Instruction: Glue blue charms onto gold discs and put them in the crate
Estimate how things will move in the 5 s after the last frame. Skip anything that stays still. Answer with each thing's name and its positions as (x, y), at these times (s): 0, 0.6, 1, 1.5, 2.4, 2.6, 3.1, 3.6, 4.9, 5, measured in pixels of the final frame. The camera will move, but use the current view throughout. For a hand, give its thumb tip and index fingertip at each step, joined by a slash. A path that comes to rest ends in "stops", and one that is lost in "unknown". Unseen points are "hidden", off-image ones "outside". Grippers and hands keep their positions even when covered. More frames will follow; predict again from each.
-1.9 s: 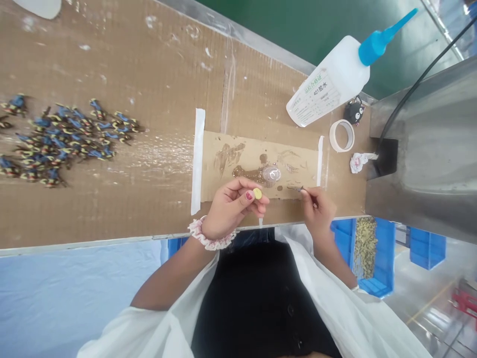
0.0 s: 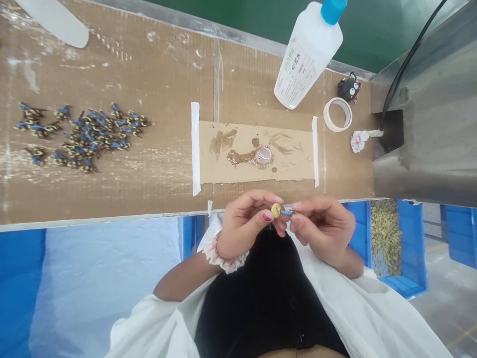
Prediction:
gold disc: (276, 210) (277, 213) (278, 212) (279, 204) (276, 209) (278, 207) (277, 202) (277, 207) (294, 210) (298, 214)
blue and gold charm: (288, 212) (287, 213) (288, 213) (284, 211) (279, 218) (280, 215) (280, 211) (276, 222) (295, 224) (299, 227)
left hand: (271, 216)/(280, 205) (275, 220)/(282, 208) (272, 220)/(282, 205) (272, 215)/(280, 202) (270, 217)/(275, 212) (269, 215)/(277, 210) (274, 208)/(278, 206) (268, 208)/(274, 207) (288, 216)/(295, 215) (292, 217)/(299, 216)
right hand: (291, 219)/(297, 212) (291, 222)/(294, 215) (292, 223)/(296, 214) (287, 221)/(283, 216) (280, 226)/(274, 243) (279, 223)/(273, 238) (285, 228)/(276, 234) (291, 253)/(287, 211) (299, 252)/(299, 221) (300, 251)/(302, 223)

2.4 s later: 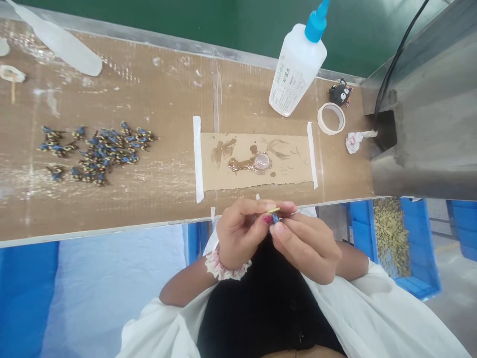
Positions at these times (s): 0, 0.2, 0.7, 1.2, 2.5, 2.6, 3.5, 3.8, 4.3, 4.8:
gold disc: (273, 210) (275, 208) (274, 204) (273, 208) (290, 211) (294, 214) (294, 201) (291, 202) (289, 205) (242, 212)
blue and gold charm: (276, 219) (277, 216) (277, 212) (273, 222) (292, 224) (296, 227) (297, 210) (300, 199) (298, 200) (250, 206)
left hand: (268, 218)/(272, 212) (267, 216)/(274, 211) (271, 210)/(275, 208) (266, 210)/(271, 208) (285, 216)/(291, 215) (289, 217)/(295, 216) (290, 205)/(286, 206) (294, 212)/(287, 202) (291, 211)/(285, 200) (243, 219)/(239, 209)
right hand: (277, 226)/(272, 242) (277, 223)/(271, 237) (282, 228)/(274, 233) (287, 249)/(282, 211) (295, 249)/(296, 221) (297, 248)/(299, 222) (303, 218)/(304, 216) (307, 202)/(305, 204) (306, 200)/(303, 207) (279, 200)/(272, 190)

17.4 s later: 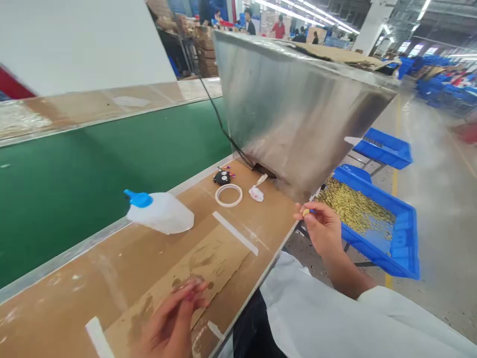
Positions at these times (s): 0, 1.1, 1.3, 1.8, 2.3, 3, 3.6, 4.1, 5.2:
gold disc: (306, 212) (237, 302) (239, 303) (246, 304) (234, 311) (230, 309) (235, 308) (221, 325) (206, 350)
blue and gold charm: hidden (224, 292) (220, 298) (231, 297) (220, 303) (215, 306) (215, 308) (210, 309) (206, 317)
left hand: (188, 296)/(188, 291) (240, 312)/(239, 297) (240, 307)/(238, 301) (247, 313)/(247, 296) (240, 313)/(234, 303) (239, 316)/(230, 302) (237, 323)/(233, 303) (225, 342)/(227, 314) (213, 357)/(213, 341)
right hand: (302, 219)/(304, 210) (248, 309)/(235, 313) (242, 305)/(243, 304) (239, 323)/(258, 302) (230, 307)/(239, 311) (226, 301)/(240, 303) (232, 309)/(243, 307) (223, 303)/(208, 299) (212, 304)/(208, 310)

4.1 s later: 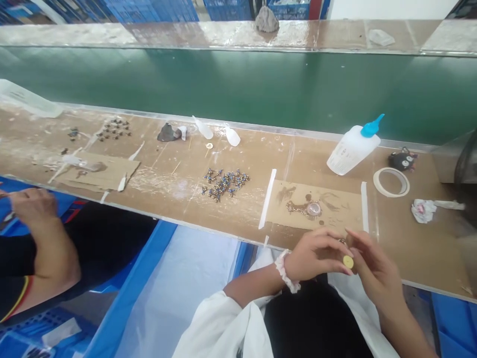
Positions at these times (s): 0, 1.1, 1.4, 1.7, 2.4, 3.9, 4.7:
gold disc: (348, 262) (329, 258) (323, 253) (317, 238) (301, 216) (300, 214) (318, 235)
blue and gold charm: (344, 242) (339, 242) (332, 238) (328, 224) (321, 209) (324, 207) (343, 227)
left hand: (354, 279)/(350, 260) (334, 269)/(336, 261) (328, 262)/(328, 256) (320, 244)/(320, 240) (304, 217)/(303, 218) (303, 216)/(303, 217) (321, 237)/(321, 240)
right hand: (349, 249)/(344, 233) (350, 242)/(343, 241) (336, 239)/(334, 235) (332, 225)/(333, 225) (324, 213)/(323, 213) (327, 211)/(329, 211) (347, 226)/(350, 227)

